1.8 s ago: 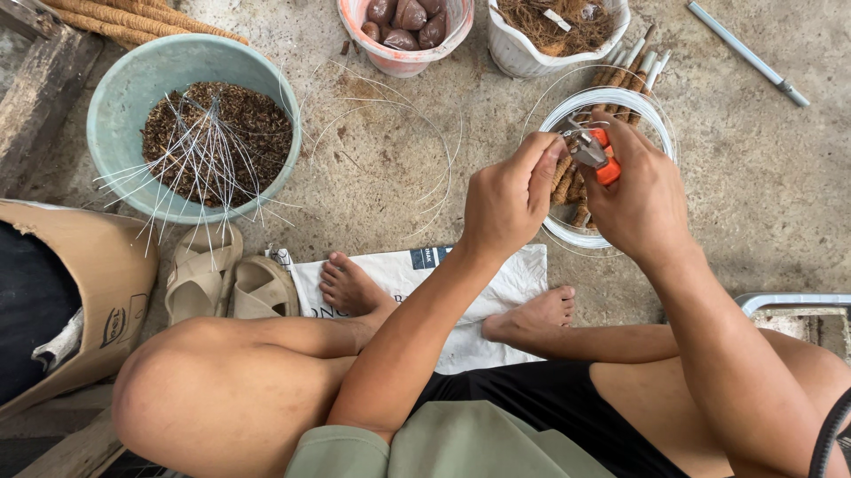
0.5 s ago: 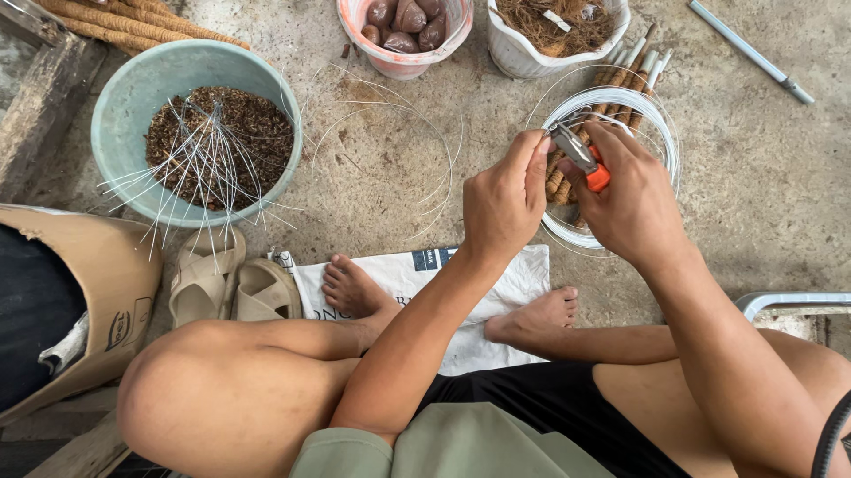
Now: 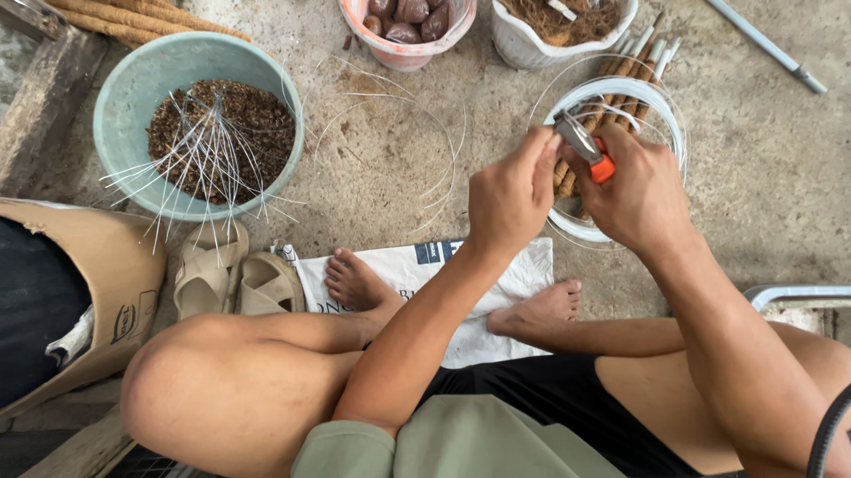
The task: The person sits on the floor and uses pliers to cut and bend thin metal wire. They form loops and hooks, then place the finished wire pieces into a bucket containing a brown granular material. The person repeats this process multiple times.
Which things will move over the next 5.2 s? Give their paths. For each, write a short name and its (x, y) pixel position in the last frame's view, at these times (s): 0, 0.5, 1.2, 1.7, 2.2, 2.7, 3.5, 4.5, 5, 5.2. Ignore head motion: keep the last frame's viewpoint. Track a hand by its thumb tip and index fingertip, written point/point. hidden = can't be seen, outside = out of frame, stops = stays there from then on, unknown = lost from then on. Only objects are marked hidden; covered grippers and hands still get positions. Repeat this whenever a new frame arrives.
orange-handled pliers: (590, 151) (598, 157) (605, 168) (611, 173) (612, 180) (617, 170) (610, 180) (621, 176) (614, 172) (614, 171)
thin wire bundle with hook: (555, 130) (570, 171) (569, 188) (574, 192) (573, 200) (570, 174) (566, 199) (567, 172) (563, 180) (563, 179)
left hand: (555, 149)/(550, 146) (561, 169)/(565, 202) (569, 181)/(571, 212) (574, 186)/(590, 202) (571, 191)/(577, 221) (563, 166)/(561, 205) (561, 187)/(547, 219) (566, 172)/(576, 183) (559, 170)/(568, 192) (562, 173)/(571, 197)
right hand: (571, 159)/(596, 158) (574, 164)/(569, 103) (590, 166)/(577, 131) (594, 168)/(586, 135) (579, 174)/(580, 140) (601, 175)/(595, 125) (594, 176)/(580, 144) (608, 191)/(601, 137) (600, 174)/(591, 132) (595, 176)/(590, 134)

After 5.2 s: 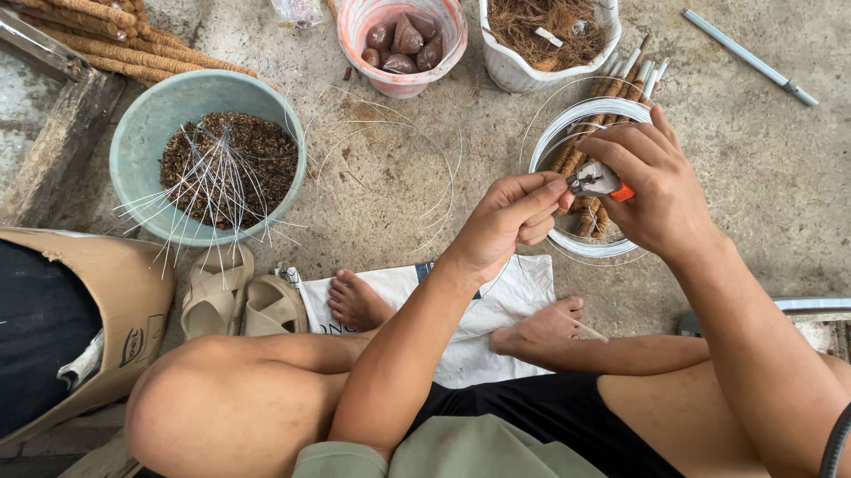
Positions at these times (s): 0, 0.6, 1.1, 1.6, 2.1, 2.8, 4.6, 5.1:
orange-handled pliers: (602, 182) (598, 187) (586, 178) (524, 233) (528, 254) (463, 321) stops
thin wire bundle with hook: (558, 190) (556, 192) (537, 173) (464, 160) (389, 180) (422, 159) (580, 188) (589, 178)
left hand: (555, 185)/(565, 207) (553, 189)/(561, 211) (532, 169)/(545, 182) (455, 138)/(468, 143) (343, 151)/(365, 165) (409, 131)/(422, 147) (571, 186)/(576, 200) (579, 188)/(584, 193)
right hand: (592, 185)/(583, 146) (599, 190)/(594, 163) (583, 194)/(575, 150) (503, 234)/(511, 236) (514, 236)/(525, 243) (501, 238)/(490, 235) unknown

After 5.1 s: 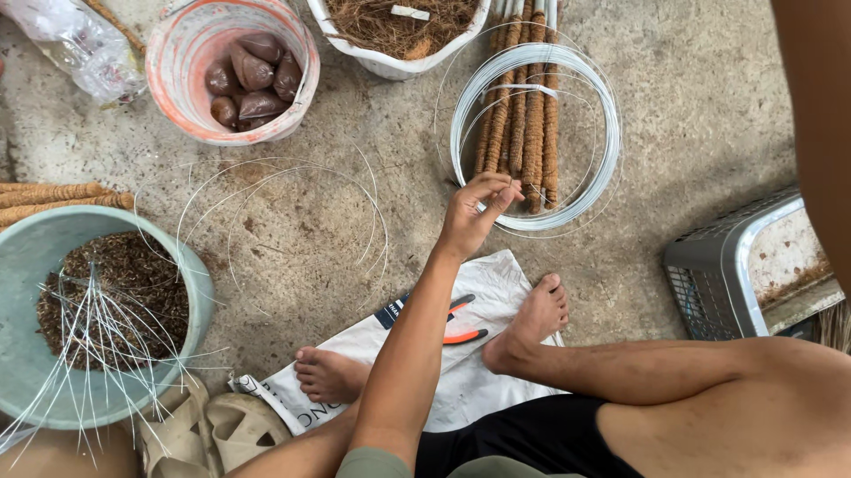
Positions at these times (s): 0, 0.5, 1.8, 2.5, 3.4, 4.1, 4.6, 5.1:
orange-handled pliers: (457, 325) (457, 325) (474, 297) (478, 280) (447, 304) stops
thin wire bundle with hook: (519, 183) (497, 175) (411, 170) (371, 173) (372, 153) (365, 173) (325, 211) (285, 229)
left hand: (512, 195)/(521, 193) (499, 198)/(502, 187) (425, 176)/(440, 178) (351, 129)/(372, 134) (384, 156)/(404, 140) (351, 125)/(364, 160) (256, 195)/(264, 249) (380, 220)/(382, 211)

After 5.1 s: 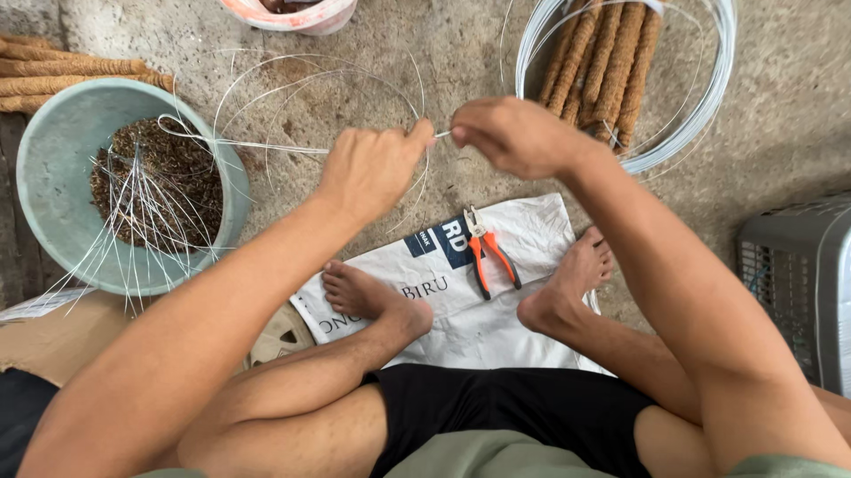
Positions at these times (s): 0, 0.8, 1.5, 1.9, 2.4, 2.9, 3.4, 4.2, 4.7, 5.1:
orange-handled pliers: (484, 244) (484, 244) (477, 252) (477, 247) (466, 190) (466, 179) (464, 178) (462, 182) (461, 186) (464, 189)
thin wire bundle with hook: (299, 149) (357, 142) (355, 161) (348, 167) (343, 181) (346, 186) (347, 187) (350, 194) (353, 196) (354, 202)
left hand: (409, 146)/(413, 136) (467, 143)/(459, 139) (463, 150)/(454, 145) (458, 151)/(451, 147) (453, 145)/(446, 146) (455, 148)/(447, 150) stops
right hand: (458, 139)/(465, 139) (479, 144)/(478, 139) (483, 261)/(496, 247) (476, 262)/(470, 242) (470, 218)/(450, 185) (462, 201)/(459, 183) (466, 198)/(474, 166) (452, 196)/(445, 189) (443, 198)/(436, 192) (443, 197)/(447, 211)

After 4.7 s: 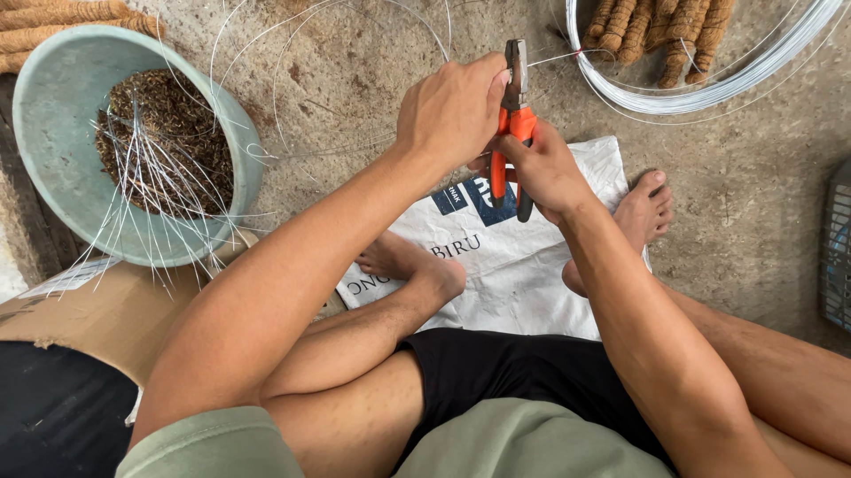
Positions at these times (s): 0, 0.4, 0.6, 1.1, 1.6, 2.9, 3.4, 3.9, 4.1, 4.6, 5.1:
orange-handled pliers: (516, 123) (519, 127) (526, 119) (534, 119) (535, 123) (534, 196) stops
thin wire bundle with hook: (386, 141) (387, 148) (391, 146) (397, 130) (413, 132) (410, 6) (373, 26) (395, 65) (326, 153) (115, 76) (124, 155)
left hand: (504, 75)/(496, 81) (507, 80)/(502, 82) (507, 84)/(500, 87) (513, 78)/(512, 85) (522, 74)/(516, 92) unknown
right hand: (492, 140)/(482, 133) (491, 138)/(495, 155) (505, 121)/(514, 130) (508, 122)/(528, 131) (510, 128)/(511, 143) (479, 102)/(484, 145) (456, 118)/(488, 165) (434, 104)/(438, 144) (389, 145)/(396, 149) (167, 40)/(166, 39) (64, 130)/(94, 138)

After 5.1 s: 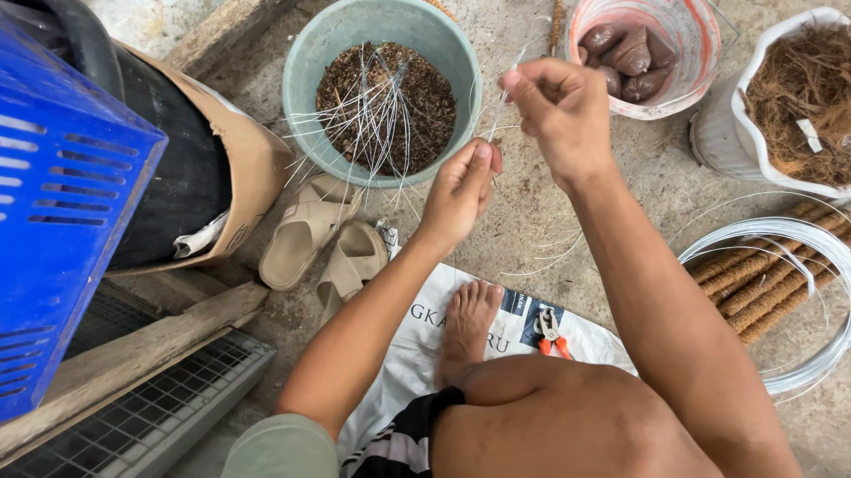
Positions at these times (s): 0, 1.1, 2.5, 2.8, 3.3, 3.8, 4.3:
thin wire bundle with hook: (500, 109) (360, 103) hidden hidden hidden hidden hidden
coil of silver wire: (769, 305) (769, 305) (769, 305) (769, 305) (769, 305) (769, 305) (819, 299)
left hand: (484, 148)/(498, 173) (358, 133)/(375, 149) (604, 210)/(597, 162) (632, 313)/(630, 261) (612, 302)/(591, 273) (620, 272)/(604, 261) (712, 254)/(705, 251)
right hand: (513, 73)/(510, 89) (536, 142)/(525, 134) (738, 292)/(726, 293) (702, 325)/(724, 341) (727, 320)/(729, 314) (716, 345)/(703, 335) (703, 341)/(692, 331)

